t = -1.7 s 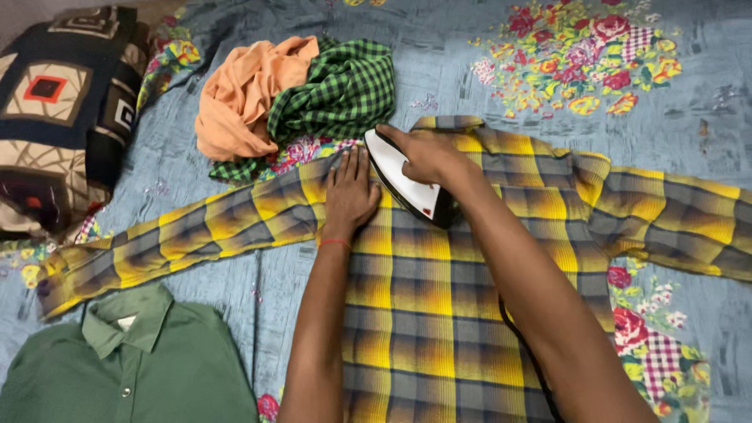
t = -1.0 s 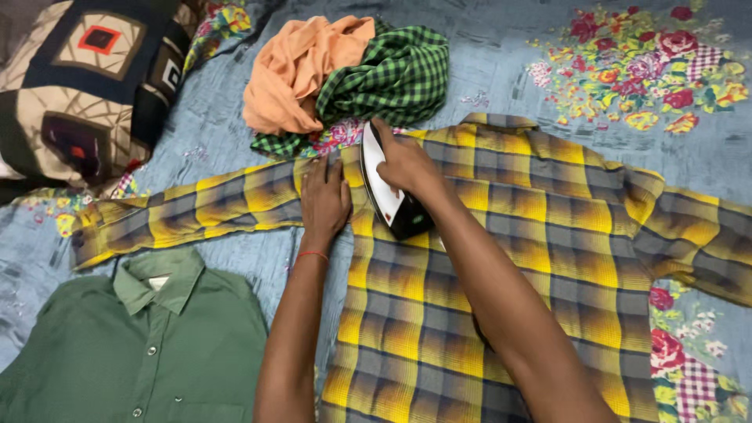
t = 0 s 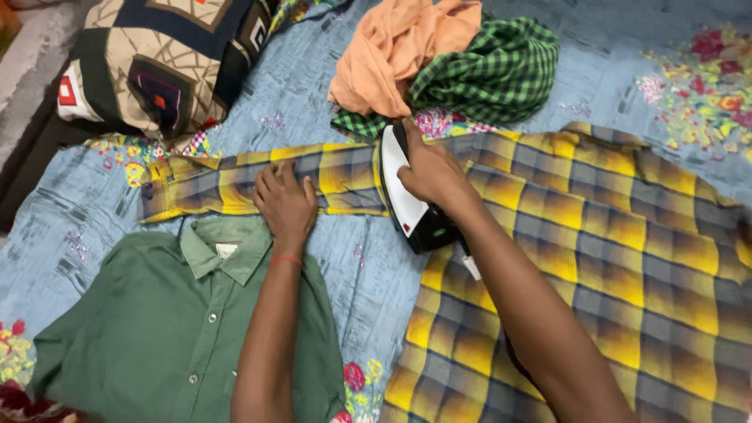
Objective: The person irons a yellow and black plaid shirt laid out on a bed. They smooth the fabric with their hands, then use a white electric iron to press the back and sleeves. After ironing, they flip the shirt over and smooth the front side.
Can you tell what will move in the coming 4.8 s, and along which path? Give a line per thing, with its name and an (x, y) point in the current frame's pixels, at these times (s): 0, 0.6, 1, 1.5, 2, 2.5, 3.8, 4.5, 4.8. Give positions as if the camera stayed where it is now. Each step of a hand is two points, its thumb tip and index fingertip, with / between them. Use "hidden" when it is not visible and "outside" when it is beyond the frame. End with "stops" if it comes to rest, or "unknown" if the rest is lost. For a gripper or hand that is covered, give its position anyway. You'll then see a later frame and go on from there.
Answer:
white and black electric iron: (412, 192) (371, 201) (338, 184) (294, 178) (242, 197) (316, 182) (464, 193) (510, 269) (502, 288)
left hand: (308, 178)/(288, 159) (283, 180)/(262, 164) (281, 176)/(261, 158) (257, 183)/(244, 166) (211, 193)/(200, 174) (208, 191)/(199, 171) (414, 205)/(403, 174) (450, 278)/(450, 243) (455, 316)/(437, 272)
right hand: (407, 171)/(413, 117) (366, 183)/(369, 126) (325, 165)/(324, 111) (279, 158)/(277, 107) (229, 186)/(202, 136) (318, 172)/(279, 129) (467, 179)/(447, 124) (510, 260)/(486, 199) (502, 276)/(477, 216)

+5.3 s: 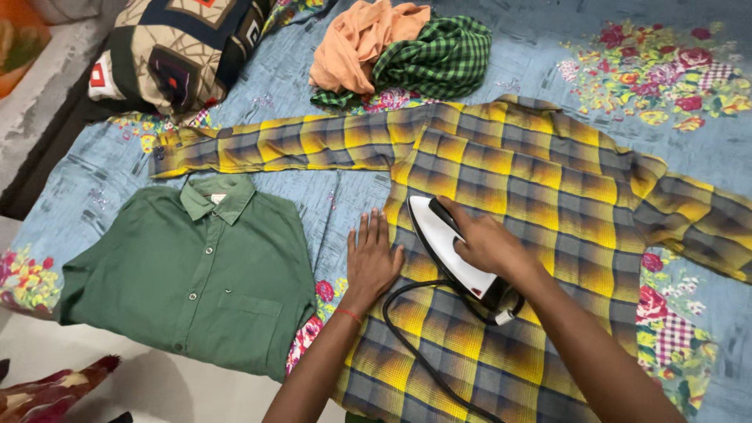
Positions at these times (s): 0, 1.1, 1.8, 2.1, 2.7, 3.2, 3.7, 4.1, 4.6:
white and black electric iron: (461, 254) (495, 227) (560, 243) (570, 223) (616, 203) (688, 249) (750, 255) outside outside
left hand: (401, 247)/(380, 214) (461, 225)/(452, 209) (463, 228)/(447, 193) (467, 222)/(453, 188) (531, 203)/(524, 168) (532, 203)/(527, 168) (675, 235)/(699, 200) (751, 275)/outside outside
right hand: (460, 243)/(443, 192) (501, 212)/(498, 165) (568, 227)/(572, 178) (582, 209)/(587, 161) (628, 189)/(642, 141) (706, 241)/(726, 191) outside outside outside

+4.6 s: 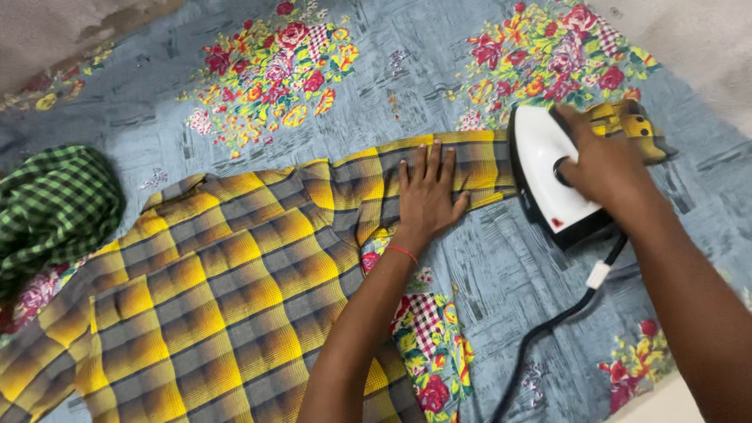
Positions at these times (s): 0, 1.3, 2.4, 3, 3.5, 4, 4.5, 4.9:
white and black electric iron: (557, 176) (334, 240) (375, 193) (347, 284) (298, 325) (273, 357) (238, 393) (336, 369)
left hand: (466, 193)/(449, 148) (281, 230)/(260, 202) (300, 250)/(276, 220) (310, 306)/(283, 277) (276, 348)/(248, 318) (212, 403)/(178, 380) (209, 403)/(173, 381) (208, 401)/(165, 382)
right hand: (564, 166)/(565, 105) (342, 224)/(304, 184) (374, 180)/(348, 131) (343, 275)/(318, 219) (290, 314)/(258, 263) (266, 349)/(235, 294) (232, 385)/(187, 341) (334, 352)/(296, 304)

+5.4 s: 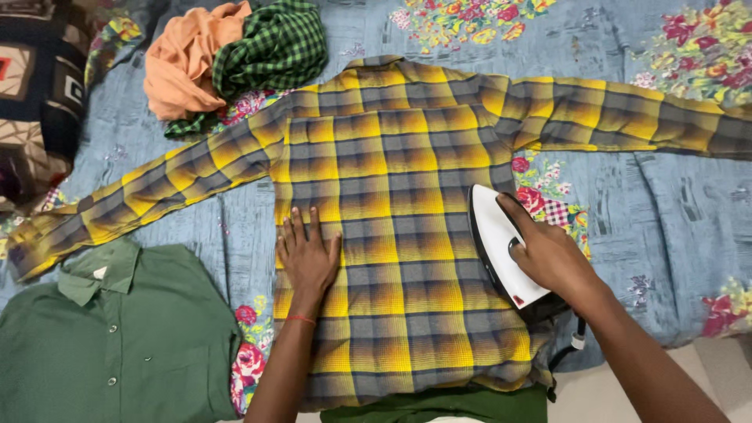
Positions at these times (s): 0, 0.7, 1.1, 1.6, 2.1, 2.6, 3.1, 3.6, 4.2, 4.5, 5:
white and black electric iron: (512, 253) (454, 298) (411, 315) (364, 289) (504, 263) (613, 300) (658, 141) (638, 146) (634, 137) stops
yellow and black plaid shirt: (399, 217) (399, 217) (399, 217) (399, 217) (399, 217) (399, 217) (399, 217) (399, 217) (399, 217) (403, 213) (400, 197)
left hand: (338, 233)/(312, 207) (380, 285)/(353, 251) (339, 289)/(313, 261) (331, 292)/(308, 263) (339, 295)/(309, 268) (463, 305)/(462, 278) (633, 238)/(626, 193) (614, 226)/(612, 190) (377, 148)/(372, 138) (298, 121)/(279, 107) (318, 93)/(312, 80)
right hand: (514, 246)/(507, 190) (456, 291)/(436, 235) (419, 314)/(392, 256) (368, 282)/(336, 240) (506, 252)/(496, 203) (621, 289)/(644, 221) (641, 179)/(676, 155) (619, 185)/(643, 167) (487, 162)/(492, 149) (478, 106)/(503, 75) (438, 57)/(441, 63)

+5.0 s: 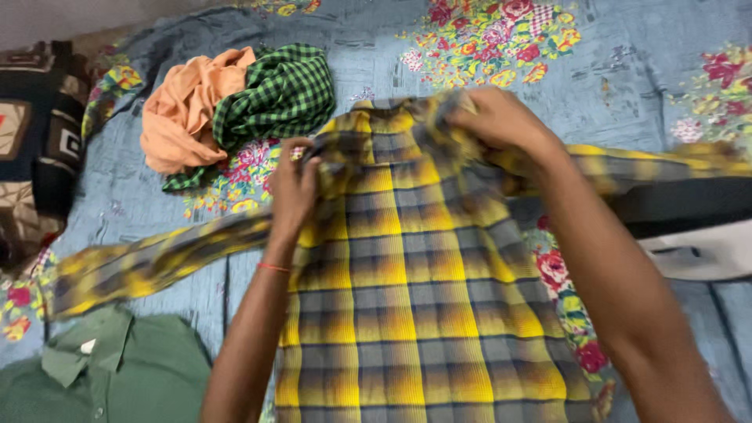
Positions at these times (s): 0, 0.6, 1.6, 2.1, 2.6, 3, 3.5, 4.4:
yellow and black plaid shirt: (411, 270) (440, 314) (399, 327) (393, 211) (400, 236) (412, 254) (414, 272) (439, 240)
left hand: (318, 160)/(312, 145) (407, 269)/(435, 232) (204, 308)/(215, 275) (259, 153)/(265, 130) (337, 249)/(325, 235) (381, 327)/(378, 322) (454, 357)/(455, 290) outside
right hand: (455, 122)/(459, 127) (712, 112)/(687, 89) (549, 265)/(537, 209) (514, 135)/(502, 124) (483, 212)/(523, 175) (512, 242)/(532, 214) (478, 263)/(487, 258) (323, 216)/(319, 199)

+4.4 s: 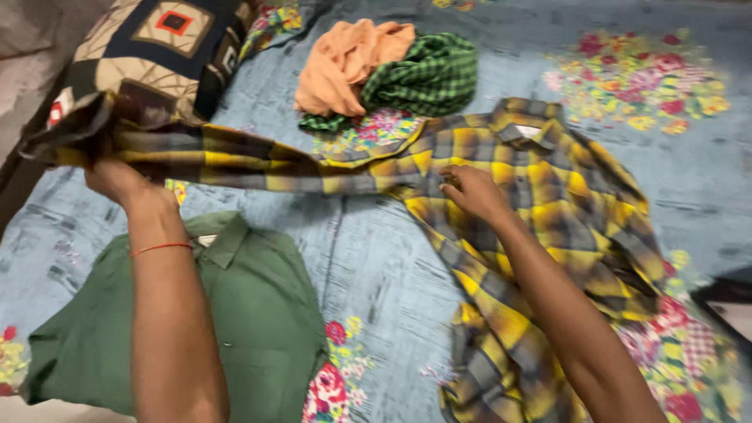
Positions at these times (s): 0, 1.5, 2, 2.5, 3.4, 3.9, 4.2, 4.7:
yellow and black plaid shirt: (535, 247) (529, 237) (519, 246) (506, 283) (485, 283) (539, 298) (516, 271) (494, 244)
left hand: (102, 129)/(98, 120) (285, 174)/(260, 152) (469, 335)/(472, 321) outside (324, 387)/(308, 370) (596, 367)/(596, 312) (713, 185)/(715, 168) (640, 166)/(637, 139)
right hand: (442, 187)/(441, 171) (493, 220)/(498, 202) (488, 326)/(490, 297) (603, 339)/(609, 321) outside outside unknown

